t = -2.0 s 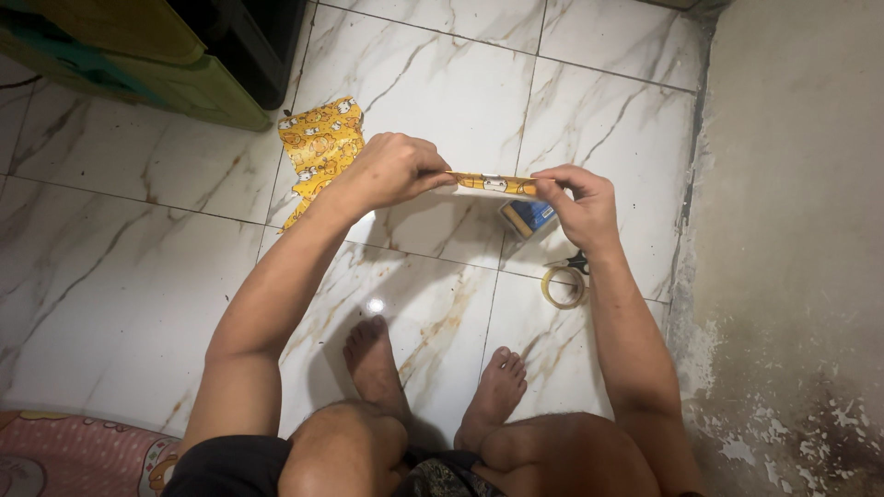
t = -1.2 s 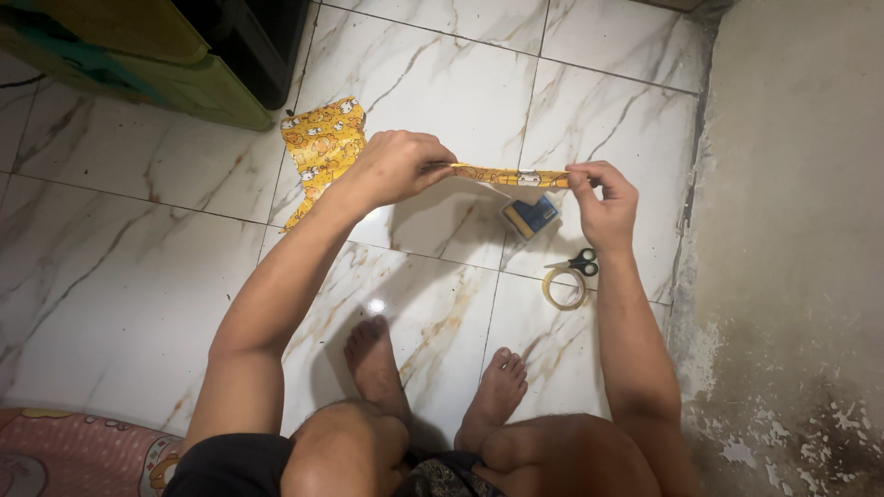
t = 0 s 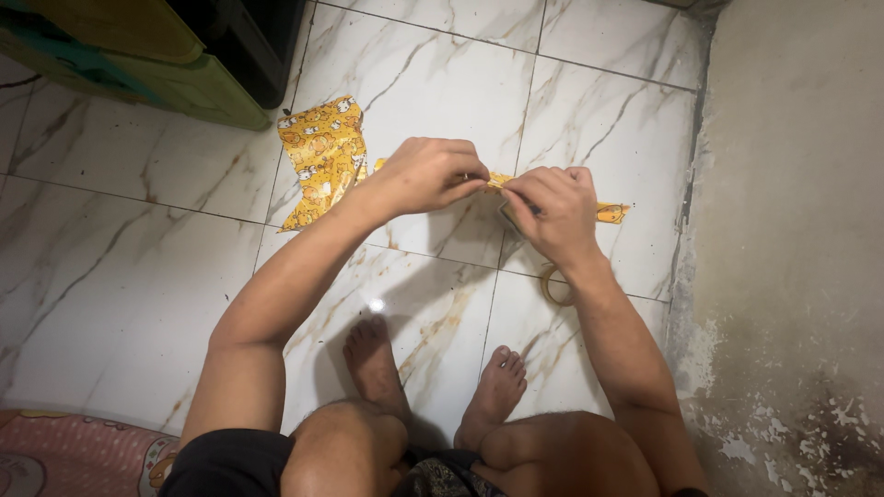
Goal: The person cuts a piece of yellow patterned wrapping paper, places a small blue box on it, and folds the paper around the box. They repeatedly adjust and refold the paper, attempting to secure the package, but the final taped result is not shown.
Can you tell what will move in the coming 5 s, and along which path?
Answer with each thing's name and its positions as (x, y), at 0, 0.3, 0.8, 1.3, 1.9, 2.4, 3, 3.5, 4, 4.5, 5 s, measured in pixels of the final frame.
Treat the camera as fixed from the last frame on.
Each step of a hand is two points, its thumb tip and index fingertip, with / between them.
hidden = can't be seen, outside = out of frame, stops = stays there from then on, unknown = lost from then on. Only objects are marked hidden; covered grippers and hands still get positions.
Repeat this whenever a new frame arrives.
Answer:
large yellow patterned wrapping paper sheet with white back: (497, 184) (497, 185) (499, 185) (505, 185) (501, 188) (514, 184) (514, 183) (508, 185) (471, 161) (472, 161) (469, 154)
left hand: (479, 187)/(478, 183) (483, 190)/(483, 187) (468, 179)/(463, 176) (458, 174)/(454, 170) (477, 186)/(471, 180) (464, 166)/(466, 160) (451, 152)/(456, 149) (464, 171)/(466, 165) (403, 119)/(405, 114) (429, 137)/(425, 123) (380, 105)/(376, 97)
right hand: (506, 191)/(510, 192) (499, 197)/(503, 189) (510, 187)/(514, 190) (515, 187)/(517, 187) (502, 192)/(508, 194) (523, 186)/(523, 185) (527, 184)/(527, 181) (519, 186)/(519, 182) (557, 170)/(560, 167) (548, 174)/(548, 171) (577, 164)/(583, 142)

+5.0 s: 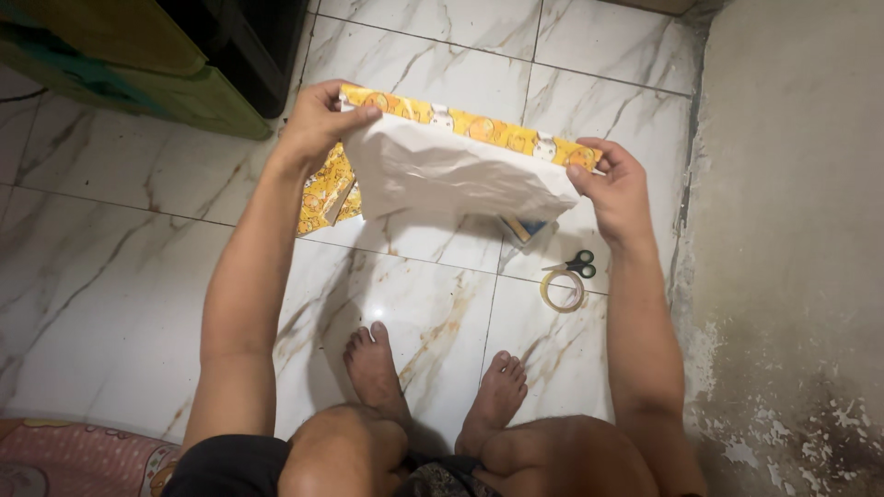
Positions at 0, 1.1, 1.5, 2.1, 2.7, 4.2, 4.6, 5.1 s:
large yellow patterned wrapping paper sheet with white back: (467, 162) (479, 164) (485, 172) (488, 173) (491, 169) (475, 186) (473, 191) (489, 185)
left hand: (379, 114)/(376, 106) (375, 109)/(381, 118) (377, 111)/(382, 110) (378, 118)/(384, 113) (433, 185)/(432, 166) (457, 201)/(454, 198) (444, 191)/(445, 185) (426, 185)/(422, 156)
right hand: (573, 171)/(579, 148) (600, 154)/(589, 154) (607, 149)/(598, 153) (614, 150)/(603, 151) (616, 154)/(605, 152) (474, 209)/(478, 200) (488, 193)/(493, 193) (498, 189)/(502, 191)

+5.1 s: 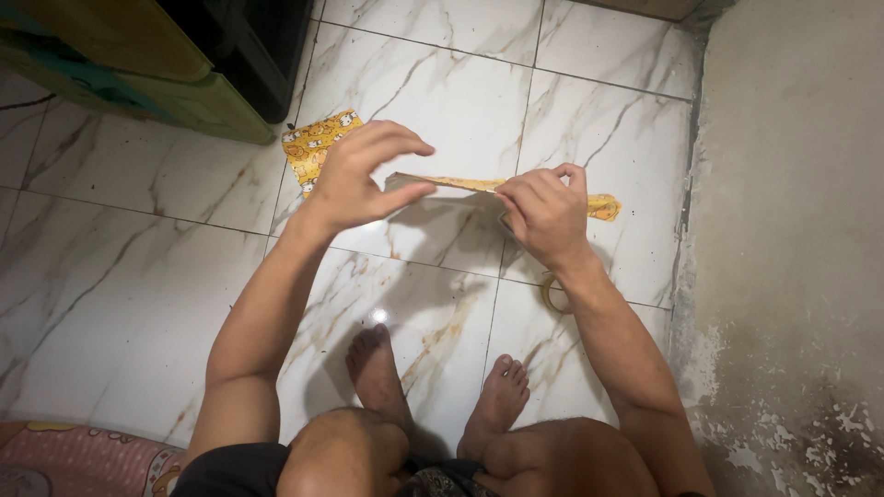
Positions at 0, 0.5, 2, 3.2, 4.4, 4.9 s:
large yellow patterned wrapping paper sheet with white back: (490, 188) (489, 187) (477, 201) (495, 190) (545, 182) (493, 188)
left hand: (428, 188)/(424, 159) (445, 188)/(441, 184) (472, 199)/(468, 196) (454, 190)/(448, 187) (399, 153)/(384, 148) (479, 199)/(473, 194)
right hand: (499, 192)/(503, 194) (511, 200)/(514, 196) (483, 203)/(489, 197) (507, 194)/(512, 196) (545, 184)/(548, 185) (496, 198)/(501, 194)

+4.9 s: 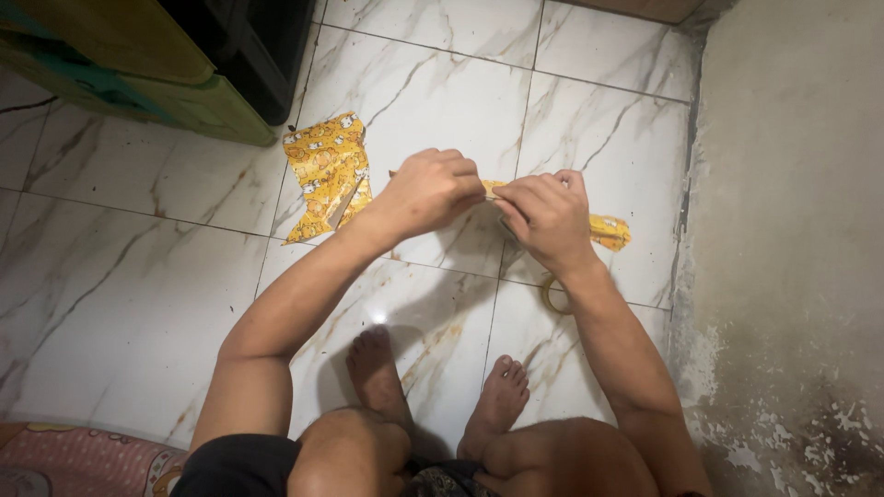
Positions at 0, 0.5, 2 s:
large yellow patterned wrapping paper sheet with white back: (493, 191) (489, 195) (472, 182)
left hand: (479, 201)/(473, 196) (455, 187)/(451, 184) (472, 198)/(465, 194)

